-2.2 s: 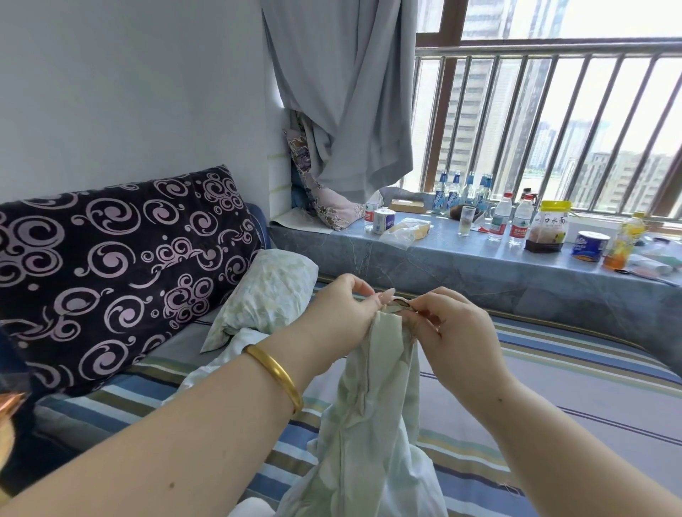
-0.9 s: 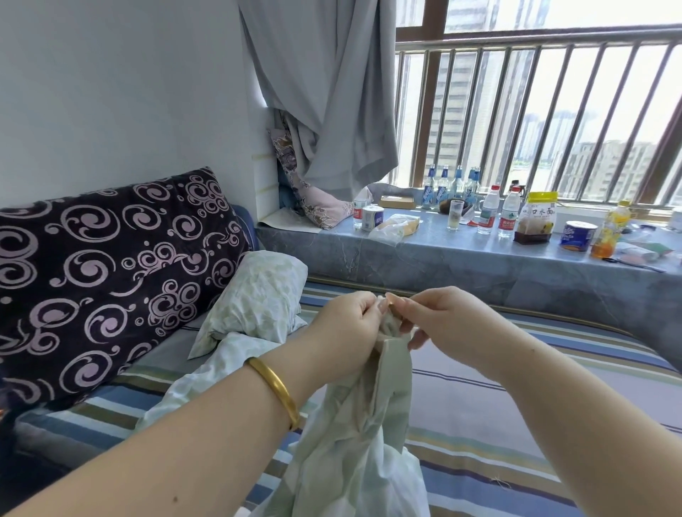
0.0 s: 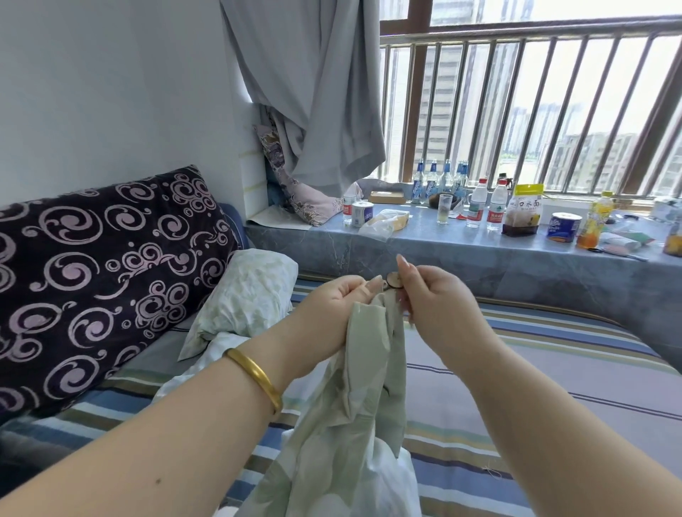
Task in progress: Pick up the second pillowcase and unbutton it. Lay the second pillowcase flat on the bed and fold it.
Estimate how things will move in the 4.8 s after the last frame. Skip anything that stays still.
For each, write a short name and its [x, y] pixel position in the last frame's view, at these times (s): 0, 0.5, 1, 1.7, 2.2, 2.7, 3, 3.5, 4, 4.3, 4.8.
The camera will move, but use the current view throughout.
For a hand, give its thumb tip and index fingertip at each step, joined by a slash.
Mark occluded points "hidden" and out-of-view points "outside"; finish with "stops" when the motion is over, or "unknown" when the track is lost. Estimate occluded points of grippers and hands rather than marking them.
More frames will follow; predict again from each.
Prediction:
pale green leaf-print pillowcase: [346, 442] [342, 434] [302, 420] [261, 283] [459, 337] [510, 440] [455, 430] [419, 415] [408, 397] [437, 416] [454, 417]
left hand: [381, 278]/[373, 309] [343, 344]/[330, 272] [305, 259]/[297, 244] [263, 4]/[263, 3] [475, 227]/[470, 227] [499, 369]/[484, 347] [412, 380]/[394, 377] [365, 370]/[368, 374] [349, 326]/[349, 322] [433, 358]/[427, 345] [466, 368]/[462, 355]
right hand: [395, 257]/[400, 299] [362, 288]/[351, 282] [296, 302]/[313, 285] [331, 82]/[302, 78] [522, 254]/[502, 260] [590, 417]/[585, 437] [472, 396]/[467, 380] [431, 353]/[426, 355] [448, 335]/[454, 340] [491, 382]/[495, 377] [539, 376]/[557, 370]

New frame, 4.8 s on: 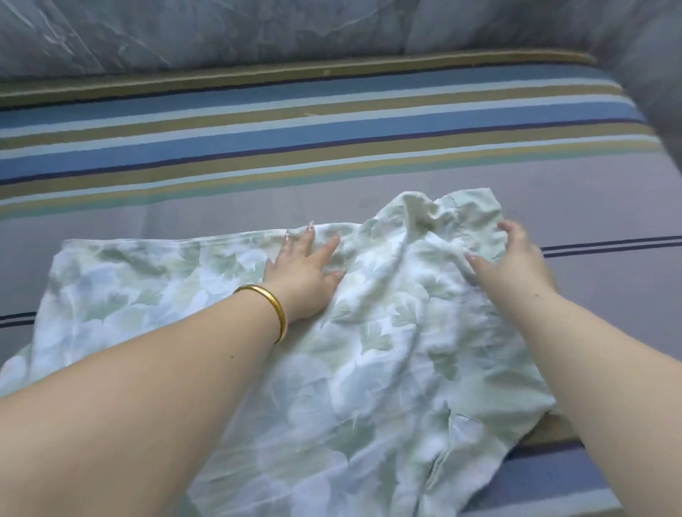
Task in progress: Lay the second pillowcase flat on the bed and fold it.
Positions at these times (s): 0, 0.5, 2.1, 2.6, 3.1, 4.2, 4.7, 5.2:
pale green leaf-print pillowcase: [325, 368] [309, 389] [180, 420] [164, 452] [234, 411] [246, 425] [250, 475] [244, 481]
left hand: [342, 265]/[337, 231] [343, 293]/[331, 258] [10, 400]/[65, 417] outside/[72, 404] [74, 417]/[108, 389] [186, 344]/[207, 344] [191, 407]/[178, 412] [153, 376]/[156, 378]
right hand: [467, 250]/[498, 222] [539, 431]/[564, 348] [304, 404]/[278, 417] unknown

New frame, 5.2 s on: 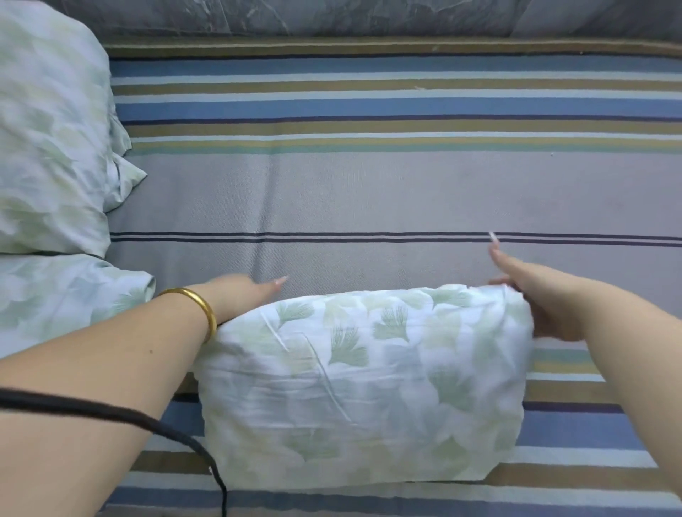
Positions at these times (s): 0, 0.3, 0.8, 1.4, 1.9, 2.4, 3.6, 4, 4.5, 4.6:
pale green leaf-print pillowcase: [364, 384] [371, 379] [361, 334] [330, 311] [293, 293] outside outside outside stops
pale green leaf-print pillowcase: [59, 304] [59, 304] [59, 304] [59, 304] [59, 304] [59, 304] [59, 304] [59, 304] [60, 386] [62, 387]
left hand: [291, 292]/[281, 298] [379, 336]/[355, 292] [303, 255]/[287, 271] [285, 234]/[278, 258] [247, 209]/[259, 221] outside outside outside outside outside
right hand: [484, 242]/[458, 301] [449, 298]/[441, 294] [439, 228]/[440, 269] [411, 258]/[385, 274] [345, 212]/[291, 242] outside outside outside/[33, 278] [14, 329]/[102, 336] [7, 326]/[87, 336]

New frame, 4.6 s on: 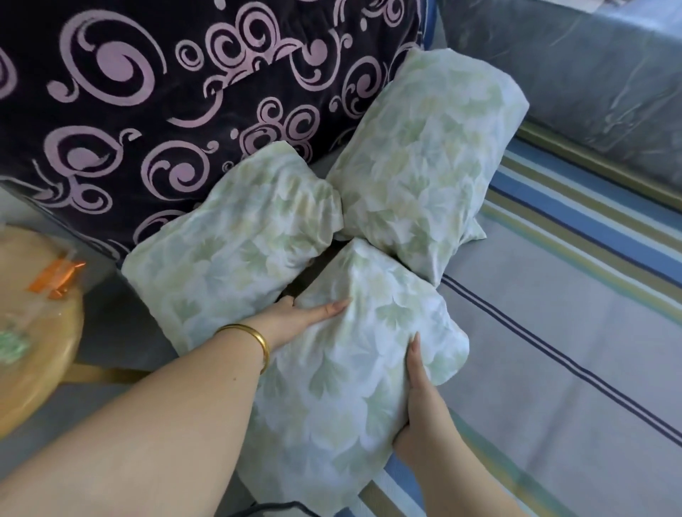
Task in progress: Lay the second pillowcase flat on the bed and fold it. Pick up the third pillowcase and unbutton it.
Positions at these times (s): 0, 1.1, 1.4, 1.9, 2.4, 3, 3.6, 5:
pale green leaf-print pillowcase: [346, 373] [243, 223] [249, 227] [234, 186] stops
pale green leaf-print pillowcase: [428, 158] [428, 158] [428, 158] [428, 158] [424, 168] [483, 254] [576, 481] outside
left hand: [351, 298]/[307, 293] [197, 100]/[194, 139] [202, 97]/[185, 137] [368, 138]/[361, 118] [413, 128]/[364, 150] [477, 156]/[473, 190] [540, 298]/[566, 367] unknown
right hand: [408, 331]/[393, 349] [243, 138]/[268, 200] [257, 132]/[271, 187] [449, 143]/[461, 191] [462, 167]/[454, 213] [624, 202]/[543, 225] outside/[679, 441] unknown

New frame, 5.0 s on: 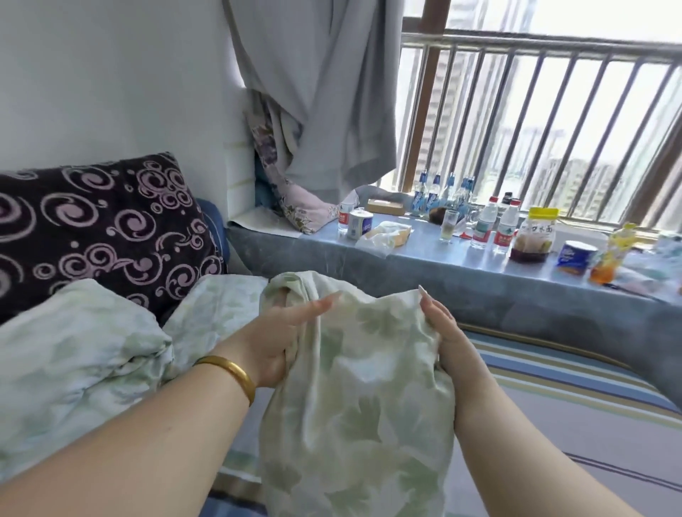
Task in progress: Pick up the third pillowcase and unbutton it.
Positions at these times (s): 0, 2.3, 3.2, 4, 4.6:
pale green leaf-print pillowcase: [360, 400] [501, 478] [425, 434] [412, 467] outside
left hand: [339, 301]/[347, 306] [516, 263]/[487, 288] [368, 229]/[387, 242] [405, 232]/[424, 252] [530, 283]/[486, 377]
right hand: [413, 289]/[410, 289] [652, 247]/[540, 263] [526, 248]/[515, 262] [457, 288]/[451, 320] [444, 309]/[436, 317]

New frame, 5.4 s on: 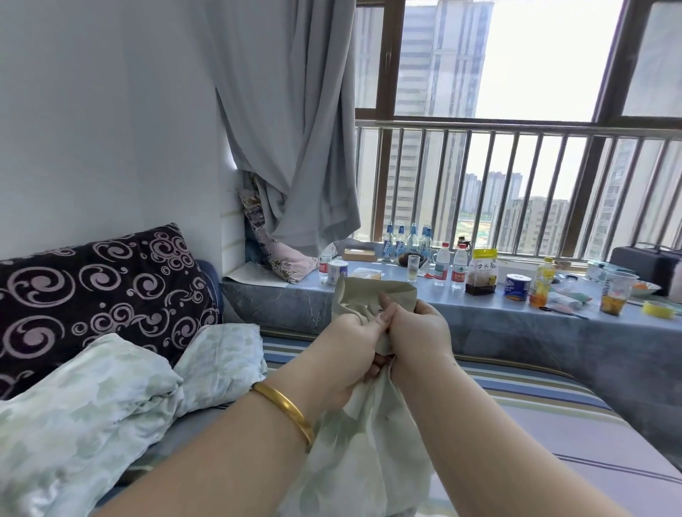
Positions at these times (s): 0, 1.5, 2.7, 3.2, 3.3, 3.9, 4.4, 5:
pale green leaf-print pillowcase: [362, 437] [360, 434] [367, 432] [367, 435] [364, 437] [352, 440] [349, 461] [370, 460]
left hand: [394, 303]/[385, 336] [379, 266]/[370, 322] [383, 271]/[380, 299] [387, 281]/[384, 307] [389, 290]/[391, 305] [386, 299]/[348, 328] [388, 348]/[370, 375] [388, 321]/[366, 356]
right hand: [374, 302]/[374, 304] [377, 301]/[368, 307] [383, 281]/[374, 298] [379, 289]/[373, 302] [381, 297]/[379, 306] [381, 327]/[370, 342] [394, 337]/[380, 336] [390, 328]/[378, 325]

